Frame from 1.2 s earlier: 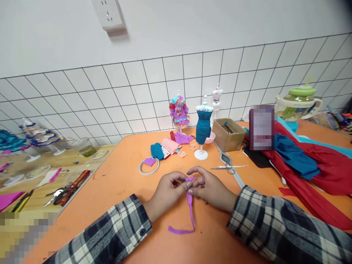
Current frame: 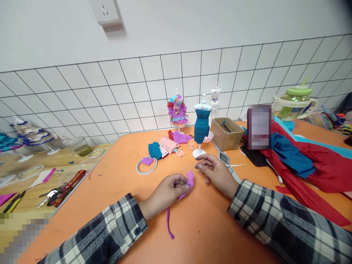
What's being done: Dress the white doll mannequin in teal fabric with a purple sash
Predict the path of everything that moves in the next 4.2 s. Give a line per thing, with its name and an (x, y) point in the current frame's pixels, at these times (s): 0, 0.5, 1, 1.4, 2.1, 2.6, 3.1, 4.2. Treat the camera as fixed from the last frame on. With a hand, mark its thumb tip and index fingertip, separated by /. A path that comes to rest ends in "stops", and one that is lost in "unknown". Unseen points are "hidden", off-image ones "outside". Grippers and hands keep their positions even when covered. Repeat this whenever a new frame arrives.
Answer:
left hand: (195, 188)/(189, 188) (190, 180)/(186, 181) (191, 186)/(189, 186) (188, 182)/(187, 184) (177, 174)/(181, 169) (190, 182)/(195, 172) (187, 188)/(192, 178) (166, 171)/(171, 169)
right hand: (195, 167)/(195, 163) (192, 177)/(191, 175) (191, 174)/(193, 175) (194, 173)/(194, 171) (197, 186)/(196, 189) (193, 181)/(192, 175) (193, 193)/(175, 193) (230, 123)/(222, 121)

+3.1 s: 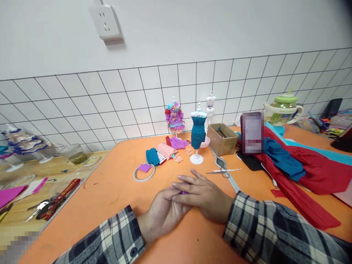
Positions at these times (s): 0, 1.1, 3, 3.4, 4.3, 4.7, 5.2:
wide purple fabric strip: (145, 168) (145, 168) (140, 162) (188, 180) (188, 177) (187, 181) (186, 181)
left hand: (185, 194)/(189, 184) (164, 178)/(169, 176) (140, 161)/(141, 161) (188, 177)/(186, 177) (185, 180)/(185, 190) stops
right hand: (191, 199)/(173, 200) (225, 130)/(217, 127) (203, 207)/(196, 191) (194, 187)/(188, 176) (208, 164)/(205, 160) unknown

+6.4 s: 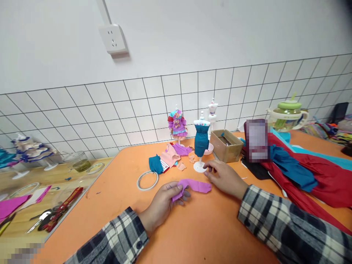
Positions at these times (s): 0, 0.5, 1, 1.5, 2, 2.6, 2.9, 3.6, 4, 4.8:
wide purple fabric strip: (190, 185) (185, 181) (181, 181) (181, 185) (183, 186) (183, 184) (182, 186) stops
left hand: (184, 186)/(188, 190) (178, 184)/(180, 181) (177, 181)/(178, 180) (180, 182)/(180, 183) (183, 184)/(183, 187) (183, 184)/(183, 186) (184, 184)/(184, 187) (185, 185)/(185, 188) (186, 185)/(186, 188) (183, 185)/(183, 186)
right hand: (207, 173)/(204, 170) (228, 178)/(221, 179) (231, 179)/(228, 180) (220, 175)/(215, 176) (197, 163)/(197, 165) (202, 166)/(200, 164) (201, 149)/(209, 136) (192, 153)/(205, 134) (191, 145)/(204, 127) (213, 152)/(211, 148)

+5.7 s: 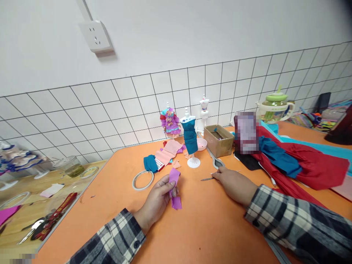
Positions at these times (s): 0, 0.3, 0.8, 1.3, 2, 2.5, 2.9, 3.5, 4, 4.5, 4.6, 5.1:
wide purple fabric strip: (175, 187) (176, 187) (171, 189) (175, 190) (183, 203) (186, 203) (185, 204) (181, 205) (182, 207) (184, 213) (185, 216) (186, 221)
small metal scissors: (208, 179) (211, 179) (211, 174) (207, 193) (205, 206) (206, 211) (207, 211) (204, 214) (204, 213) (204, 215) stops
left hand: (176, 183)/(178, 179) (176, 181)/(177, 186) (170, 176)/(173, 184) (179, 188)/(184, 182) (189, 194)/(188, 179) (191, 204)/(187, 176) (191, 210)/(192, 183) (188, 205)/(189, 193) (190, 206)/(188, 204) (190, 208)/(187, 211) (191, 211)/(187, 214) (194, 217)/(190, 221)
right hand: (220, 179)/(214, 180) (221, 179)/(215, 180) (216, 178)/(212, 178) (210, 216)/(205, 208) (204, 228)/(208, 221) (208, 234)/(207, 232) (207, 233)/(205, 230) (208, 238)/(205, 233) (212, 236)/(203, 234) (211, 237)/(200, 236) (211, 238)/(203, 236) (211, 237)/(203, 243)

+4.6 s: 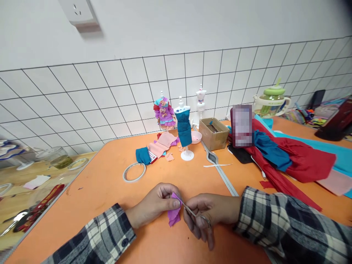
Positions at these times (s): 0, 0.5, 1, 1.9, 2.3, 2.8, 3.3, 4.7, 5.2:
wide purple fabric strip: (174, 209) (175, 214) (176, 220) (176, 224) (177, 224) (175, 200) (177, 213) (172, 195) (173, 198)
small metal scissors: (191, 211) (191, 213) (191, 215) (190, 217) (191, 217) (200, 178) (197, 184) stops
left hand: (181, 204)/(177, 207) (183, 210)/(180, 213) (187, 214)/(183, 215) (187, 221)/(183, 216) (189, 221)/(183, 218) (183, 195)/(184, 185) (182, 210)/(190, 198) (179, 188)/(170, 162) (178, 189)/(169, 162)
right hand: (199, 232)/(192, 228) (199, 230)/(191, 235) (198, 229)/(192, 235) (198, 237)/(195, 236) (200, 233)/(192, 238) (204, 185)/(198, 178) (191, 190)/(179, 186) (185, 157)/(187, 163) (177, 185)/(176, 186)

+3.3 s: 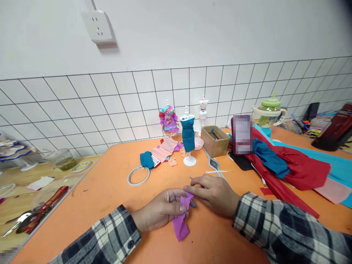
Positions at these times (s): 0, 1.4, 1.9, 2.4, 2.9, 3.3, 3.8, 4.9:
wide purple fabric strip: (182, 215) (176, 198) (178, 201) (188, 182) (176, 183) (173, 180) (168, 176) (193, 186)
small metal scissors: (193, 178) (193, 178) (193, 178) (193, 178) (199, 184) (198, 186) (200, 183) (202, 193)
left hand: (188, 211)/(194, 201) (184, 191)/(175, 166) (183, 192)/(174, 166) (188, 200)/(190, 208) (175, 180)/(180, 180) (175, 178)/(179, 174) (170, 173)/(173, 176) (187, 195)/(185, 205)
right hand: (195, 193)/(184, 189) (190, 162)/(191, 167) (181, 188)/(180, 189) (196, 156)/(196, 158) (203, 181)/(201, 183) (211, 187)/(206, 190) (210, 186)/(206, 187) (203, 171)/(202, 174)

